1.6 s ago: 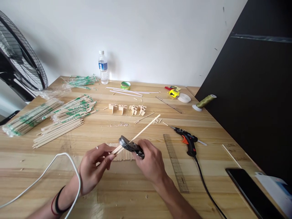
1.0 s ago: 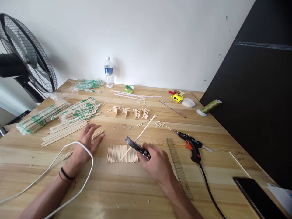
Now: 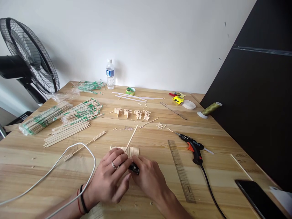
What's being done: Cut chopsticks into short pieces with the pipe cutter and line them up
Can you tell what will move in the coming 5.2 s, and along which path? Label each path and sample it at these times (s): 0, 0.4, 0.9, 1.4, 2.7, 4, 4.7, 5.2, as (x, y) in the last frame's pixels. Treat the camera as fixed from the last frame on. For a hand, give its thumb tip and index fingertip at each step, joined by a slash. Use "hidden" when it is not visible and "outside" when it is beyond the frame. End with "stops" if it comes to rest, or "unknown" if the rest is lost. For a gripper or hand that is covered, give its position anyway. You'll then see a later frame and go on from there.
grey pipe cutter: (133, 167) (134, 165) (150, 154) (164, 145) (162, 145) stops
wooden measuring jig with thick ends: (85, 146) (85, 146) (85, 146) (85, 146) (85, 146) (85, 146) (86, 144) (97, 151)
wooden chopstick: (129, 144) (131, 145) (133, 153) (145, 154) (145, 154) (143, 154) stops
short wooden chopstick piece: hidden hidden hidden (105, 186) (109, 155) (110, 154) stops
left hand: (125, 173)/(134, 162) (125, 175)/(135, 163) (119, 184)/(132, 173) (109, 186)/(123, 175) (106, 160)/(112, 147) (108, 162)/(114, 147) (105, 146)/(108, 140) (108, 142)/(106, 145)
right hand: (132, 167)/(131, 167) (135, 165)/(134, 166) (136, 159)/(136, 162) (147, 148)/(146, 151) (146, 148)/(146, 152) (144, 149)/(147, 152) (144, 148)/(146, 152) (145, 146)/(146, 151)

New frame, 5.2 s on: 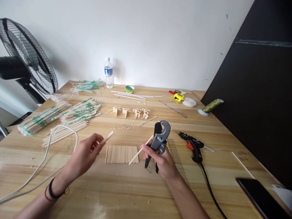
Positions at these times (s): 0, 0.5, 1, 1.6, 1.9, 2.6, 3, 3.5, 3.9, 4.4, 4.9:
grey pipe cutter: (158, 142) (159, 141) (155, 142) (153, 144) (153, 149) (140, 160) (142, 162) (145, 163) (142, 163) (135, 158) (148, 146)
wooden measuring jig with thick ends: (95, 149) (122, 165) (121, 167) (119, 166) (115, 162) (116, 169) (117, 170) (117, 169) (116, 169) (114, 169) (124, 168)
wooden chopstick: (141, 150) (141, 149) (137, 151) (135, 151) (132, 145) (140, 156) (140, 158) (142, 161) (141, 160) (136, 155) (144, 142)
left hand: (106, 141)/(104, 143) (131, 161)/(132, 166) (129, 163)/(132, 166) (129, 160)/(127, 169) (123, 157)/(122, 167) (125, 166)/(127, 173) (124, 168)/(126, 175) (122, 170)/(126, 171) (119, 169)/(126, 168) (120, 166)/(124, 167) (126, 169)/(122, 176)
right hand: (143, 144)/(144, 149) (143, 143)/(144, 147) (140, 145)/(138, 150) (137, 148)/(138, 155) (149, 147)/(146, 141) (146, 155)/(137, 144) (146, 153)/(137, 145) (149, 153)/(139, 146) (147, 154)/(137, 144) (146, 158)/(138, 153) (149, 147)/(150, 150)

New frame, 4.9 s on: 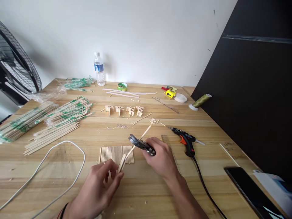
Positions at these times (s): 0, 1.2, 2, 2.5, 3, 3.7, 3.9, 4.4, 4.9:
grey pipe cutter: (142, 145) (128, 163) (127, 167) (140, 153) (154, 135) (140, 139) (135, 140) (142, 139) (146, 143)
wooden measuring jig with thick ends: (118, 172) (111, 194) stops
wooden chopstick: (138, 141) (119, 147) (117, 151) (126, 164) (142, 151) (139, 156) stops
short wooden chopstick piece: hidden hidden hidden hidden (108, 175) (94, 156) (96, 158) (97, 157) (99, 158)
left hand: (121, 172)/(117, 180) (123, 171)/(128, 157) (116, 178)/(126, 169) (116, 193)/(133, 190) (110, 171)/(106, 181) (92, 157)/(90, 163) (94, 152)/(90, 161) (96, 164)/(100, 149) (98, 165)/(106, 148)
right hand: (144, 146)/(144, 150) (129, 165)/(125, 160) (129, 163)/(129, 166) (126, 163)/(126, 164) (142, 140)/(145, 148) (138, 145)/(143, 154) (136, 147)/(139, 154) (138, 146)/(139, 149) (138, 149)/(139, 148)

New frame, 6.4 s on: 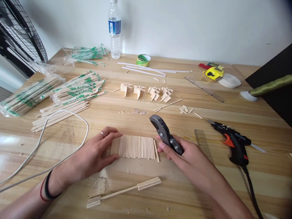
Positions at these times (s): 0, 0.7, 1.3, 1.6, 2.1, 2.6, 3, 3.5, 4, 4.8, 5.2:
grey pipe cutter: (166, 135) (169, 136) (163, 142) (164, 140) (162, 140) (160, 141) (162, 142) (167, 140) (162, 145) (158, 143) (175, 137)
wooden chopstick: (156, 150) (157, 151) (156, 149) (157, 148) (156, 149) (156, 148) (157, 150) (161, 146) (162, 141) (163, 140) (162, 145)
right hand: (159, 142)/(158, 146) (160, 141)/(157, 145) (159, 159)/(157, 147) (159, 158)/(159, 147) (158, 157)/(156, 145) (158, 158)/(153, 141) (160, 158)/(156, 141) (164, 152)/(161, 141) (161, 151)/(160, 157) (159, 151)/(159, 156) (173, 150)/(176, 155)

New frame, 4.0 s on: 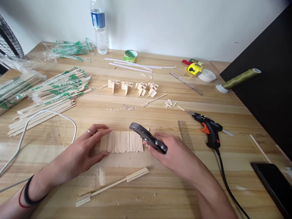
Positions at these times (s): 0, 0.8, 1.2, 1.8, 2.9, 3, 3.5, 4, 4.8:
grey pipe cutter: (149, 138) (146, 136) (160, 130) (154, 125) (151, 128) (152, 128) (152, 128) (148, 134) (146, 133)
wooden chopstick: (148, 134) (149, 133) (149, 138) (149, 138) (145, 142) (146, 142) (143, 141) stops
left hand: (107, 148)/(114, 130) (107, 148)/(114, 130) (107, 149)/(114, 132) (123, 170)/(135, 146) (124, 171)/(136, 146) stops
right hand: (148, 143)/(148, 149) (146, 143)/(146, 148) (158, 141)/(161, 146) (151, 133)/(155, 138) (148, 137)/(150, 142) (148, 136)/(151, 142) (146, 137)/(145, 138) (145, 147)/(144, 141) (144, 150)/(141, 139)

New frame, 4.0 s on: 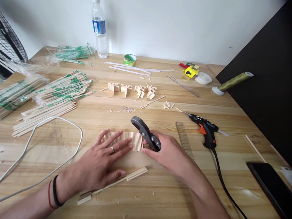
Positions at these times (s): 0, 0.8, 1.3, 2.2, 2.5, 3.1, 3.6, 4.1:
grey pipe cutter: (146, 134) (145, 134) (153, 130) (155, 126) (158, 125) (175, 136) (200, 123) (207, 118)
wooden measuring jig with thick ends: (112, 184) (112, 184) (112, 184) (112, 184) (112, 184) (112, 184) (112, 184) (118, 173)
wooden chopstick: hidden hidden hidden (47, 124) (46, 126) (135, 149) (148, 164) (155, 154)
left hand: (124, 172)/(136, 146) (124, 173)/(136, 147) (88, 119)/(89, 114) (64, 113)/(65, 115) (65, 113)/(67, 116) (141, 151)/(140, 154) (130, 155)/(126, 165) (133, 172)/(128, 177)
right hand: (144, 147)/(143, 142) (144, 150)/(141, 139) (146, 139)/(147, 142) (147, 133)/(150, 143) (148, 131)/(153, 142) (153, 145)/(145, 141) (181, 126)/(173, 130) (188, 120)/(182, 124)

